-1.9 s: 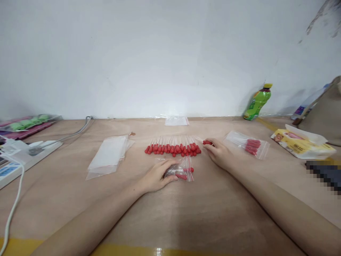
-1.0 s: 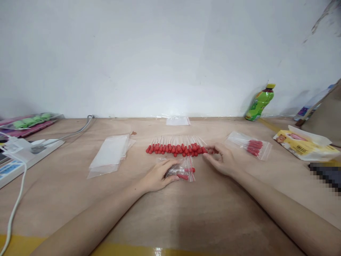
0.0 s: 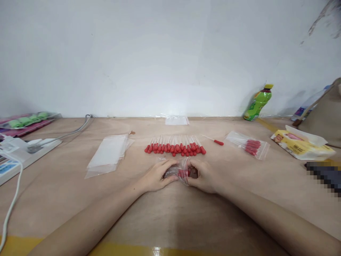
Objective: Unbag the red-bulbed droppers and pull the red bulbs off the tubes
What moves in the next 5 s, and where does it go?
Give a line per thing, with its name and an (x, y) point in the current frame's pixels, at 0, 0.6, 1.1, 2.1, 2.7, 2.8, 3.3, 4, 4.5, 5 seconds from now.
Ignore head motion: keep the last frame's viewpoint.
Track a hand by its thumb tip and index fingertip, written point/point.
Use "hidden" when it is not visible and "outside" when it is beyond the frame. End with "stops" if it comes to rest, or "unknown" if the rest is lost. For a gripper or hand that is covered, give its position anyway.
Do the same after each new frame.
clear zip bag: (177, 171) (178, 172) (170, 173) (171, 173) (171, 173) (171, 175) (168, 181) (123, 147) (107, 152) (103, 155)
clear zip bag: (248, 145) (248, 145) (248, 145) (248, 145) (248, 145) (248, 145) (248, 145) (241, 141) (214, 137) (166, 180)
red-bulbed droppers: (182, 173) (191, 168) (222, 133) (214, 139) (206, 147) stops
red-bulbed droppers: (250, 146) (250, 146) (250, 146) (250, 146) (250, 146) (250, 146) (250, 146) (233, 142) (220, 139) (174, 171)
left hand: (178, 178)/(181, 164) (176, 189)/(180, 163) (172, 172)/(173, 168) (177, 178)/(183, 166) (178, 176)/(182, 164) (176, 174)/(180, 163) (169, 169)/(165, 165) (121, 136)/(115, 133) (104, 143)/(97, 140) (167, 167)/(171, 164)
right hand: (187, 178)/(186, 175) (196, 173)/(195, 166) (228, 135)/(224, 131) (217, 142)/(217, 139) (203, 147)/(203, 147) (195, 162)/(191, 158) (192, 177)/(188, 175) (242, 146)/(243, 147) (223, 136)/(221, 138) (172, 186)/(171, 188)

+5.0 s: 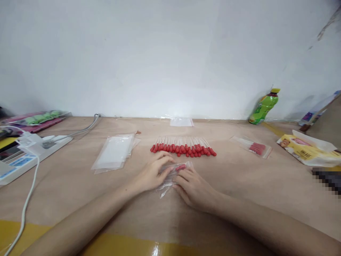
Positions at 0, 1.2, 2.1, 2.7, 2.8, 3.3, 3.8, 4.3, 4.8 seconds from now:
clear zip bag: (173, 176) (176, 177) (179, 178) (177, 176) (178, 176) (179, 175) stops
red-bulbed droppers: (179, 170) (181, 176) (182, 177) (182, 175) (182, 175) (181, 173) (182, 174) (184, 172) (197, 170)
left hand: (173, 166)/(177, 163) (187, 169)/(193, 173) (186, 169)/(183, 173) (184, 166)/(187, 166) (183, 165)/(189, 164) (177, 189)/(181, 163) (173, 176)/(181, 162) (175, 187)/(182, 164) (175, 187)/(182, 164)
right hand: (177, 184)/(176, 186) (194, 172)/(192, 175) (191, 170)/(192, 176) (193, 168)/(190, 173) (189, 172)/(187, 171) (186, 182)/(187, 170) (187, 181)/(185, 176) (191, 175)/(185, 170) (203, 173)/(200, 164)

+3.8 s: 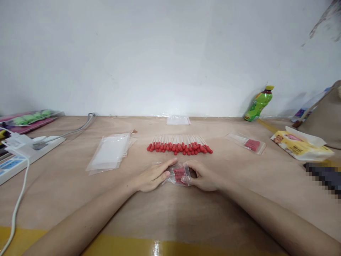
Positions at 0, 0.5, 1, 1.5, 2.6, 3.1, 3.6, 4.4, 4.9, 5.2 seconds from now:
red-bulbed droppers: (178, 173) (181, 170) (193, 168) (217, 144) (208, 136) (204, 146) (204, 147) hidden hidden hidden
red-bulbed dropper: hidden (180, 175) (180, 175) (180, 175) (180, 175) (180, 175) (181, 174) (202, 142) (188, 140) (177, 137)
left hand: (169, 175)/(177, 160) (172, 186)/(179, 162) (171, 186)/(179, 163) unknown
right hand: (183, 179)/(182, 174) (188, 174)/(182, 169) (200, 171)/(196, 162) (223, 143)/(222, 139) (211, 137)/(205, 134) (204, 149)/(203, 148) (185, 173)/(187, 174) (204, 142)/(204, 144) (186, 142)/(188, 143) (177, 137)/(177, 138)

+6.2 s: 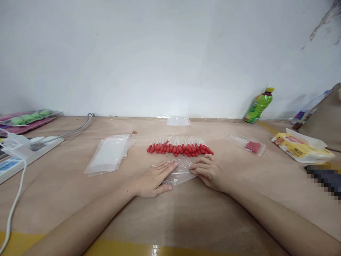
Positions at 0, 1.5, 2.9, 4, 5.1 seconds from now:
clear zip bag: (177, 173) (115, 149) (130, 149) (117, 148) (125, 147)
clear zip bag: (247, 146) (247, 146) (171, 175) (175, 178) (168, 179)
red-bulbed droppers: (251, 146) (251, 146) (177, 169) (179, 173) (176, 176)
left hand: (172, 189)/(179, 165) (105, 146)/(105, 144) (138, 150)/(135, 145) (116, 146)/(111, 144) (180, 168)/(186, 168)
right hand: (196, 171)/(192, 175) (175, 148)/(170, 145) (174, 183)/(172, 186) (190, 167)/(190, 164) (190, 174)/(186, 174)

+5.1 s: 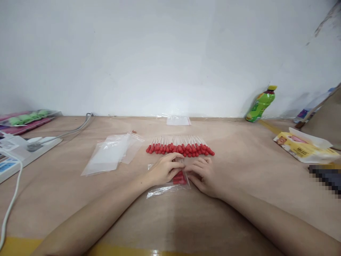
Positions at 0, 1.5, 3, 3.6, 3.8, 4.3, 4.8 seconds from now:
clear zip bag: (168, 181) (170, 181) (177, 174) stops
red-bulbed droppers: (176, 177) (178, 182) (191, 166) (225, 134) (223, 136) (213, 148) (212, 150)
red-bulbed droppers: (177, 182) (178, 184) (182, 176) stops
left hand: (180, 169)/(186, 169) (185, 174)/(181, 175) (176, 181)/(178, 162) (176, 180)/(177, 165) stops
right hand: (191, 175)/(186, 175) (190, 174)/(190, 179) (194, 165)/(192, 164) (231, 135)/(227, 130) (225, 139)/(222, 135) (217, 155)/(210, 148) (215, 151)/(210, 147)

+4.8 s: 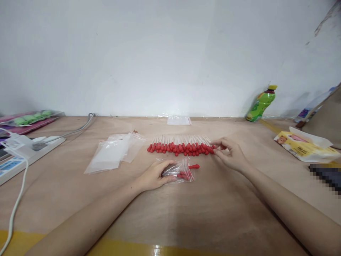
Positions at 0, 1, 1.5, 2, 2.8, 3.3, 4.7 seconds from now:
red-bulbed droppers: (182, 174) (185, 175) (185, 173) (193, 167) (211, 142) (212, 147) (213, 148)
left hand: (176, 179)/(177, 164) (177, 180)/(180, 165) (177, 179)/(179, 164) (176, 179)/(178, 164) (176, 179)/(179, 164) (176, 179)/(178, 164) (173, 172)/(175, 161)
right hand: (215, 150)/(210, 145) (190, 184)/(187, 179) (190, 181)/(190, 176) (197, 172)/(192, 166) (216, 148)/(210, 144) (214, 148)/(209, 145) (194, 192)/(186, 187)

